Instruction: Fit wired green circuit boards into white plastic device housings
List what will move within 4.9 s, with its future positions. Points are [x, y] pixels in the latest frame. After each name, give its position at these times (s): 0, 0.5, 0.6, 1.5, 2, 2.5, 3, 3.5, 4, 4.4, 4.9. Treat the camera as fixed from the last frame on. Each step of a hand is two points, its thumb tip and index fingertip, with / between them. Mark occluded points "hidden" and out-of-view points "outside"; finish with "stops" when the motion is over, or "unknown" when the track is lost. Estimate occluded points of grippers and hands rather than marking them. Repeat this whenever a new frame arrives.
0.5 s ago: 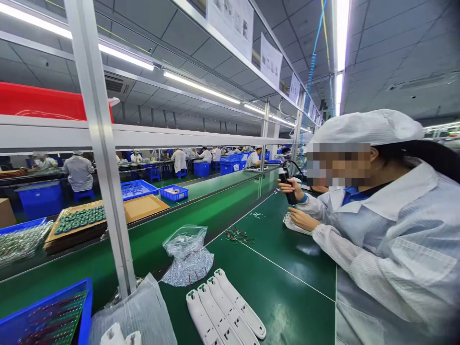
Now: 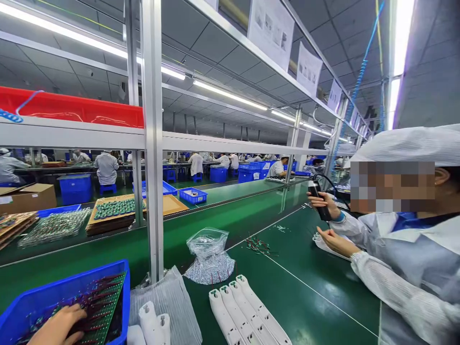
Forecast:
white plastic housing: [151, 325] [151, 325] [151, 325] [150, 342] [158, 321] outside outside outside outside outside outside

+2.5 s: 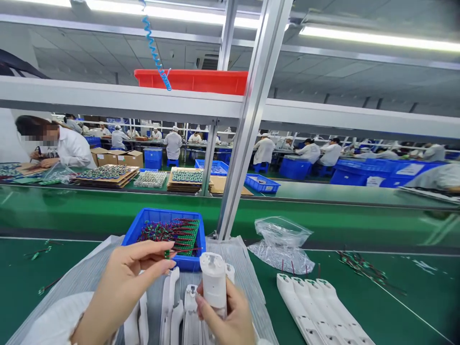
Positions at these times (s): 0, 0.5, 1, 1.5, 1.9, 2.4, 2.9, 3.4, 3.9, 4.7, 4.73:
white plastic housing: [214, 284] [221, 288] [218, 285] [204, 296] [201, 299] [200, 299] [197, 307] stops
small wired green circuit board: [168, 254] [181, 259] [172, 269] [203, 284] [198, 281] stops
left hand: [173, 259]/[175, 245] [176, 263]/[183, 245] [170, 262]/[179, 263] [188, 278]/[193, 283] [181, 275]/[190, 285] [182, 269]/[187, 281] [183, 267]/[190, 273] [186, 269]/[195, 271] [190, 274]/[189, 269] [193, 270]/[195, 269] [193, 271]/[195, 270]
right hand: [197, 292]/[200, 292] [204, 289]/[208, 295] [205, 289]/[207, 295] [190, 307]/[193, 308] [182, 315]/[188, 309] [185, 316]/[186, 312] [184, 326]/[183, 321] [185, 322]/[184, 318] [192, 316]/[190, 316] [187, 324]/[190, 329] [186, 325]/[190, 330]

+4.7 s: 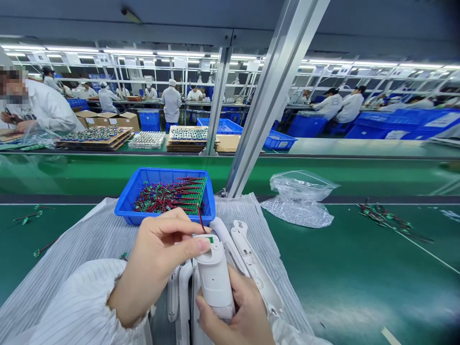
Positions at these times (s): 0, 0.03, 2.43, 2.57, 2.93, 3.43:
white plastic housing: [215, 279] [215, 279] outside stops
white plastic housing: [227, 284] [227, 284] [227, 284] [227, 284] [229, 279] [225, 263]
small wired green circuit board: [210, 241] [210, 241] outside stops
small wired green circuit board: [124, 256] [124, 256] [116, 276] [118, 276] [103, 282] hidden
left hand: [209, 238]/[212, 237] [208, 238]/[213, 238] [122, 257]/[119, 254] [125, 262]/[121, 257] [115, 258]/[105, 259] [241, 301]/[238, 286]
right hand: [201, 294]/[205, 297] [200, 294]/[206, 299] [288, 305]/[254, 295] [275, 311]/[233, 303] [280, 316]/[255, 320] [276, 291]/[252, 285]

